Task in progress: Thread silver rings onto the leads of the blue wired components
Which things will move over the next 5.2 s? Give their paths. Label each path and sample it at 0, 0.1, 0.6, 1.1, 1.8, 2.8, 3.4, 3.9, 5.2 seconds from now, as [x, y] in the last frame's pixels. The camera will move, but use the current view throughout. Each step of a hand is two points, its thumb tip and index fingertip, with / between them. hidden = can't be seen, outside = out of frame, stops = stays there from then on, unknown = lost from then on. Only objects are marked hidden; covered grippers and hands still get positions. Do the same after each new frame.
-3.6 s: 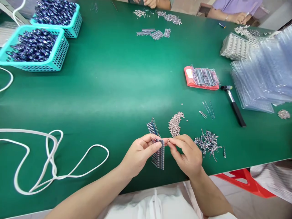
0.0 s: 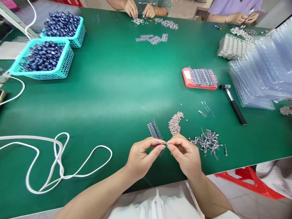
strip of blue wired components: [160, 149] [160, 149] [160, 155] [158, 161] [159, 162] [161, 158] [166, 161] [163, 166] [168, 158]
small silver ring: [167, 144] [167, 144] [166, 148] [166, 152] [166, 153] [168, 149] hidden hidden hidden
left hand: [163, 146]/[166, 146] [163, 146]/[166, 146] [164, 148]/[165, 151] [165, 152]/[166, 157] [165, 153]/[166, 160] [166, 151]/[168, 151] [171, 160]/[171, 164] [172, 158]/[170, 158] [172, 158]/[172, 157]
right hand: [169, 145]/[168, 146] [169, 145]/[167, 146] [168, 149]/[168, 150] [167, 154]/[168, 150] [166, 156]/[169, 152] [171, 150]/[169, 149] [175, 158]/[174, 161] [174, 153]/[173, 154] [174, 160]/[174, 159]

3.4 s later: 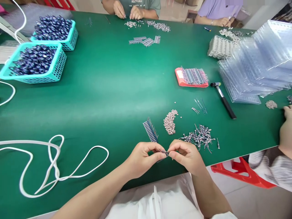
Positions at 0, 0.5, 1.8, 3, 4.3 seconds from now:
strip of blue wired components: [162, 156] [159, 160] [163, 153] [157, 163] [154, 150]
left hand: [166, 154]/[166, 158] [167, 152]/[165, 153] [166, 152]/[167, 151] [166, 161]/[163, 160] [160, 143]/[158, 144]
right hand: [170, 153]/[169, 155] [169, 147]/[168, 149] [169, 154]/[168, 153] [168, 156]/[168, 158] [179, 135]/[175, 135]

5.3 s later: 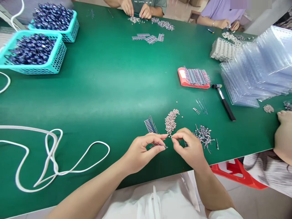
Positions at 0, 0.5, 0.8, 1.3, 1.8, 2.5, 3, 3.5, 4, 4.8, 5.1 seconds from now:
strip of blue wired components: [157, 146] [160, 149] [161, 151] [163, 154] [163, 153] [161, 147] [159, 146] [159, 145] [160, 146] [158, 152] [158, 153]
small silver ring: [171, 136] [170, 137] [171, 136] [172, 137] [172, 137] [167, 142] [166, 142] [166, 142] [166, 143] [166, 146] [166, 147]
left hand: [164, 147]/[165, 149] [165, 152]/[167, 152] [165, 153]/[168, 153] [167, 155]/[171, 156] [165, 154]/[171, 154] [164, 142]/[163, 143] [164, 142]/[163, 143] [163, 143]/[165, 143] [164, 144]/[165, 145] [164, 145]/[163, 147] [164, 146]/[163, 149]
right hand: [175, 138]/[173, 140] [172, 139]/[171, 139] [173, 140]/[172, 139] [174, 141]/[173, 139] [174, 140]/[173, 138] [170, 143]/[169, 143] [168, 143]/[167, 143] [168, 144]/[167, 143] [167, 145]/[167, 145] [168, 147]/[167, 146] [167, 148]/[167, 147]

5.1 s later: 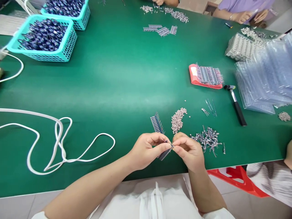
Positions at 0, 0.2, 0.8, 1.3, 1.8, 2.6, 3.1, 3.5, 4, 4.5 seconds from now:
strip of blue wired components: [164, 152] [165, 152] [164, 153] [165, 154] [164, 150] [150, 137] [164, 147] [164, 144] [164, 144] [164, 151]
left hand: [171, 145]/[169, 148] [172, 146]/[169, 149] [172, 147]/[170, 152] [172, 148]/[170, 153] [171, 143]/[169, 147] [159, 132]/[158, 135] [169, 143]/[170, 146] [169, 143]/[170, 146] [167, 143]/[170, 146] [170, 144]/[169, 147]

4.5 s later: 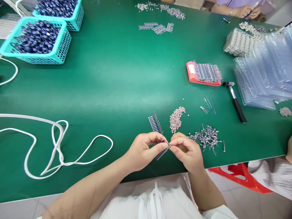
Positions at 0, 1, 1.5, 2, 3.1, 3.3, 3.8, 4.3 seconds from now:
strip of blue wired components: [162, 151] [162, 151] [161, 154] [162, 155] [161, 157] [162, 155] [167, 148] [168, 155]
left hand: [168, 144]/[167, 147] [167, 146]/[167, 151] [167, 148]/[168, 152] [168, 149]/[168, 154] [170, 149]/[168, 152] [170, 145]/[168, 146] [173, 150]/[173, 145] [172, 152]/[171, 155]
right hand: [171, 147]/[170, 147] [171, 149]/[170, 149] [170, 150]/[170, 149] [169, 152]/[170, 150] [169, 150]/[170, 149] [174, 146]/[171, 145] [177, 145]/[176, 146] [177, 151]/[176, 151]

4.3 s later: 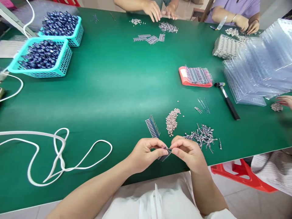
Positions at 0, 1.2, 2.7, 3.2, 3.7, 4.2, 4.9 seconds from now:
strip of blue wired components: [164, 154] [158, 146] [161, 149] [161, 149] [159, 144] stops
small silver ring: hidden [172, 136] [170, 137] [170, 136] [170, 140] [168, 143] [167, 143]
left hand: [168, 151]/[167, 154] [163, 140]/[160, 141] [164, 151]/[167, 151] [166, 152]/[168, 152] [165, 146]/[165, 147] [167, 143]/[164, 143] [165, 144]/[164, 143]
right hand: [172, 149]/[171, 150] [176, 136]/[175, 137] [174, 140]/[171, 139] [172, 140]/[170, 139] [173, 141]/[172, 142] [170, 144]/[169, 145] [169, 144]/[169, 145]

